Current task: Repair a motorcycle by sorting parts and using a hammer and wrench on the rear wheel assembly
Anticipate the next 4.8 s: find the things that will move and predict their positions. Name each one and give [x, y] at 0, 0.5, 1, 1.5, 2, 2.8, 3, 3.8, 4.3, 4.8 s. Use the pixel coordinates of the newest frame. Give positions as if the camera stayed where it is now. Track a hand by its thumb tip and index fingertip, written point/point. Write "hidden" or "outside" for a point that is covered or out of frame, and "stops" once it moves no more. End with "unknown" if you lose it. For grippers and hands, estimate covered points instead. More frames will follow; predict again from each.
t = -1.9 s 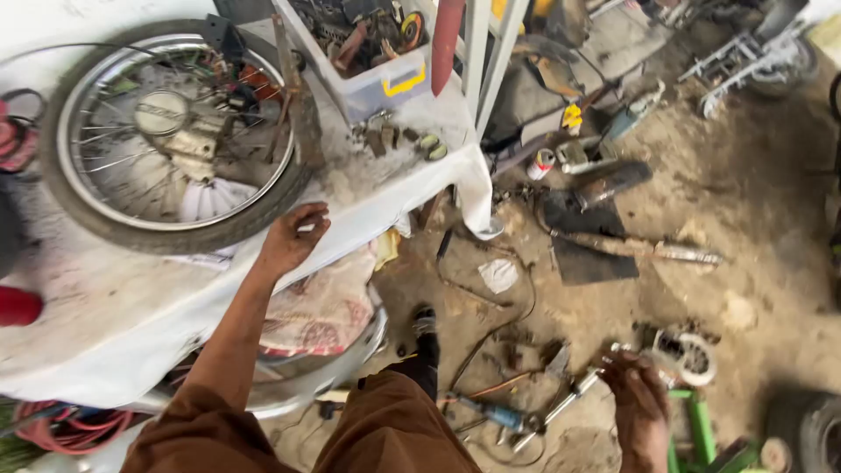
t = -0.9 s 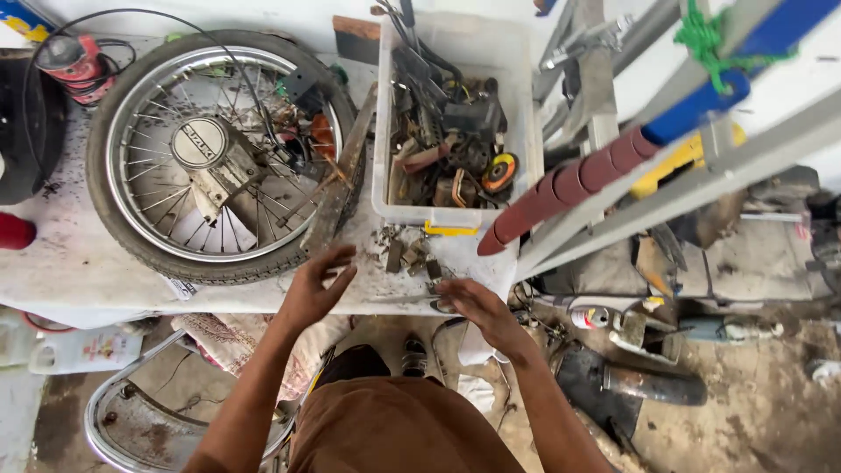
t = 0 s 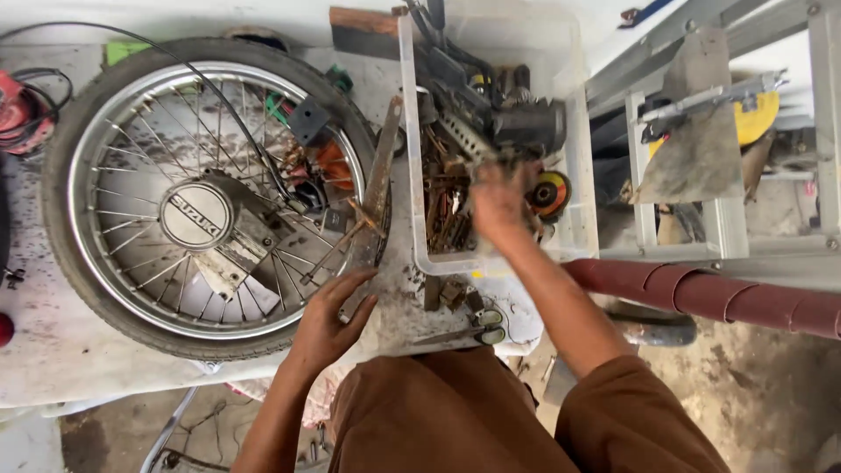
large silver combination wrench: hidden hidden hidden hidden hidden hidden [430, 189] [427, 185] [463, 173] [548, 159]
reddish-brown sandpaper piece: [546, 173] [587, 154] [597, 158] hidden hidden hidden hidden hidden hidden hidden
left hand: [377, 296]/[379, 267] [437, 201]/[445, 184] [425, 155]/[444, 103] [418, 133]/[420, 96] [418, 134]/[419, 95] [419, 133]/[421, 98] [421, 130]/[422, 95] [422, 130]/[422, 96] [420, 130]/[422, 96] [493, 205]/[488, 167]
right hand: [510, 185]/[516, 177] [501, 191]/[503, 180] [486, 132]/[496, 103] [431, 212]/[421, 191] [425, 180]/[429, 181] [419, 222]/[416, 192] [435, 238]/[427, 230] [440, 235]/[438, 219] [451, 191]/[449, 186] [536, 148]/[530, 168]

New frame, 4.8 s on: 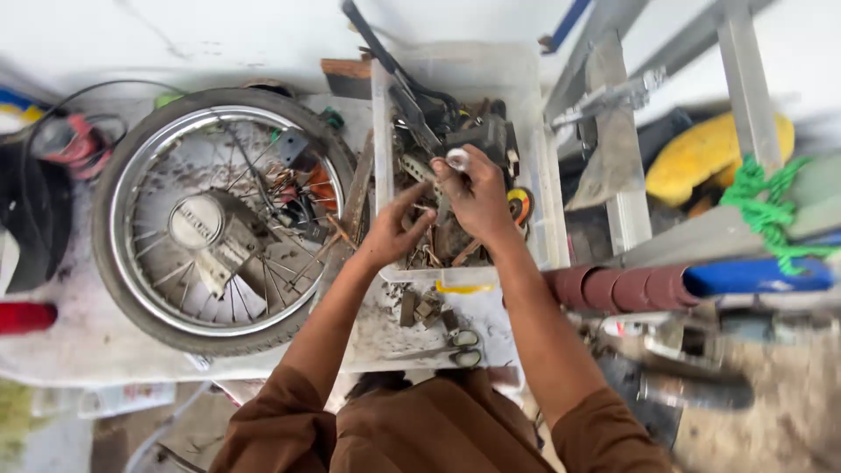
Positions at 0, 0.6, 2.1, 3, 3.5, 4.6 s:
large silver combination wrench: [455, 166] [265, 402] outside outside outside outside
left hand: [436, 216]/[431, 183] [274, 451]/[291, 431] outside outside outside outside
right hand: [438, 155]/[443, 175] [210, 309]/[210, 354] outside outside outside outside

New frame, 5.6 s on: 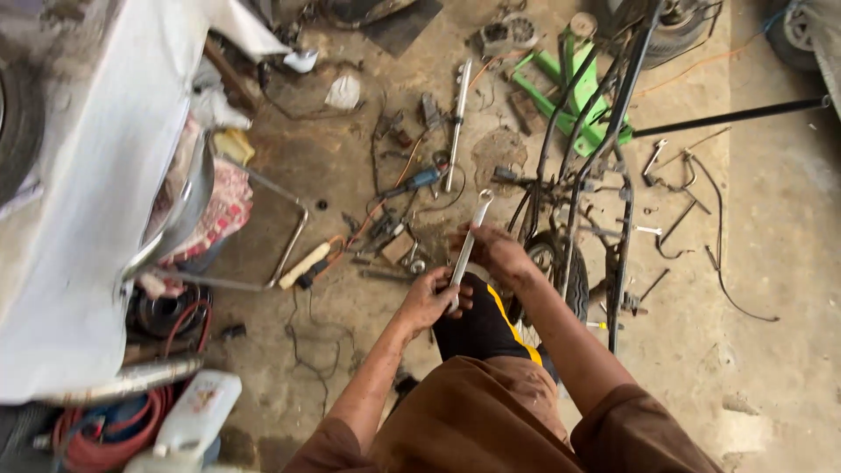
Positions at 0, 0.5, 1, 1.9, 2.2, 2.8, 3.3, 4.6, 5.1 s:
large silver combination wrench: [467, 252] [435, 139] [463, 79] [449, 127] [432, 151] [435, 148] [526, 216] [530, 267] [512, 254]
smaller silver wrench: hidden hidden [518, 47] hidden hidden [510, 136] [580, 210] [618, 318] [587, 309]
left hand: [458, 284]/[458, 270] [437, 161]/[441, 158] [462, 88]/[464, 89] [456, 131]/[457, 134] [441, 156]/[443, 163] [419, 174]/[424, 173] [502, 234]/[506, 239] [533, 297]/[525, 289] [514, 289]/[506, 275]
right hand: [473, 224]/[462, 227] [472, 126]/[465, 134] [502, 95]/[505, 95] [480, 67]/[483, 66] [451, 197]/[451, 198] [484, 183]/[484, 182] [567, 246]/[560, 262] [600, 333]/[595, 336] [569, 313]/[563, 316]

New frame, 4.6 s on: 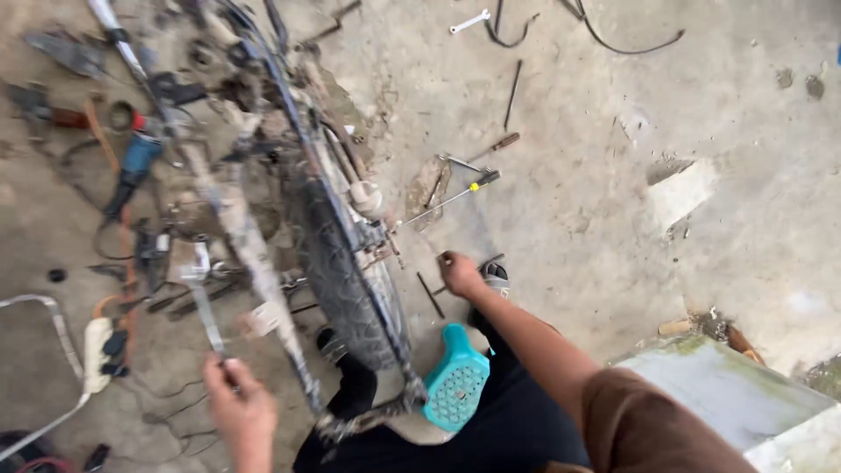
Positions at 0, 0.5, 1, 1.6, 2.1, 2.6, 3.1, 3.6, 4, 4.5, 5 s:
large silver combination wrench: [208, 319] [141, 285] [209, 303] [269, 319] [318, 331] [390, 268] [409, 218] [405, 227] [439, 236] [443, 237] [447, 238]
smaller silver wrench: [431, 247] [404, 238] [407, 232] [405, 248] [394, 234] [399, 236] [429, 230] [402, 236] [408, 227] [400, 232] [399, 244]
left hand: [233, 365]/[223, 355] [254, 324]/[227, 316] [260, 311]/[250, 293] [321, 386]/[324, 375] [384, 407]/[381, 393] [420, 374]/[426, 358] [432, 293]/[437, 283] [427, 283]/[417, 265] [448, 299]/[431, 278] [458, 316]/[456, 304] [435, 291]/[425, 278]
right hand: [438, 258]/[439, 260] [406, 241]/[401, 249] [414, 240]/[409, 247] [411, 255]/[406, 259] [400, 240]/[394, 245] [407, 245]/[407, 253] [426, 243]/[430, 240] [403, 248]/[397, 238] [415, 233]/[405, 224] [405, 245]/[399, 232] [409, 244]/[409, 237]

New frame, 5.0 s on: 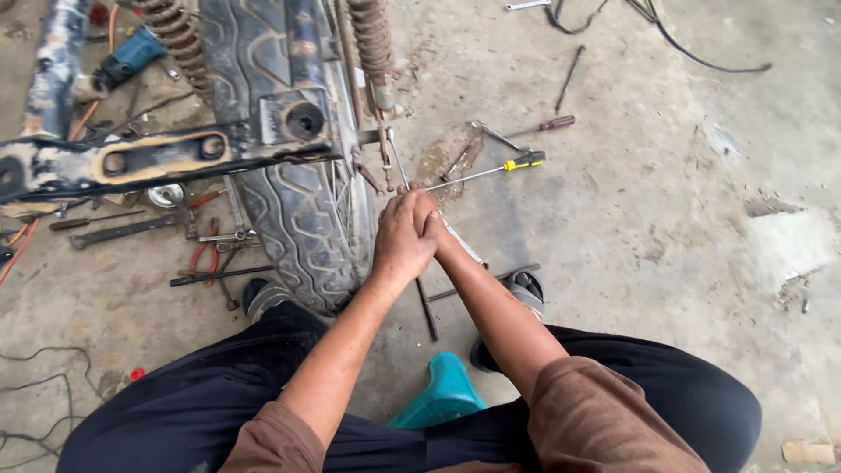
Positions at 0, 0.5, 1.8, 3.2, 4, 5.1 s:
smaller silver wrench: [397, 160] [400, 162] hidden [496, 381] [415, 203] [417, 199]
claw hammer with black handle: [131, 230] [131, 230] [147, 227] hidden [505, 210] [491, 247]
left hand: [435, 215]/[423, 192] [428, 215]/[400, 195] [215, 217]/[204, 216] outside [438, 274]/[433, 273] [457, 345]/[420, 343]
right hand: [413, 178]/[415, 181] [397, 193]/[405, 192] [427, 177]/[437, 173] [781, 177]/outside [508, 243]/[503, 241] [481, 230]/[491, 255]

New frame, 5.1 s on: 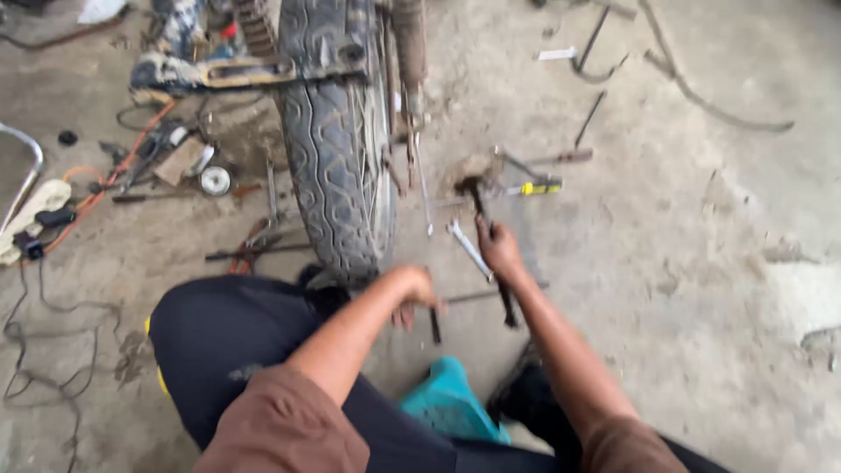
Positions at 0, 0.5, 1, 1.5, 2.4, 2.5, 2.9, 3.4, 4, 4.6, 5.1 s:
claw hammer with black handle: [488, 236] [463, 226] [469, 213] [474, 217] [482, 281] [487, 258] [449, 224] [481, 289] [489, 233] [463, 208] [432, 270]
left hand: [446, 317]/[413, 316] [443, 226]/[434, 230] [444, 264]/[387, 232] [435, 227]/[429, 232] [430, 244]/[399, 219] [439, 228]/[409, 214] [433, 237]/[424, 226] [414, 261]/[400, 249] [430, 200]/[432, 205] [436, 226]/[434, 240] [435, 281]/[427, 287]
right hand: [478, 215]/[486, 242] [452, 223]/[456, 226] [456, 220]/[459, 229] [461, 216]/[463, 221] [471, 258]/[475, 275] [476, 234]/[478, 249] [441, 228]/[451, 237] [483, 289]/[490, 282] [487, 207]/[476, 227] [451, 207]/[454, 217] [424, 271]/[434, 281]

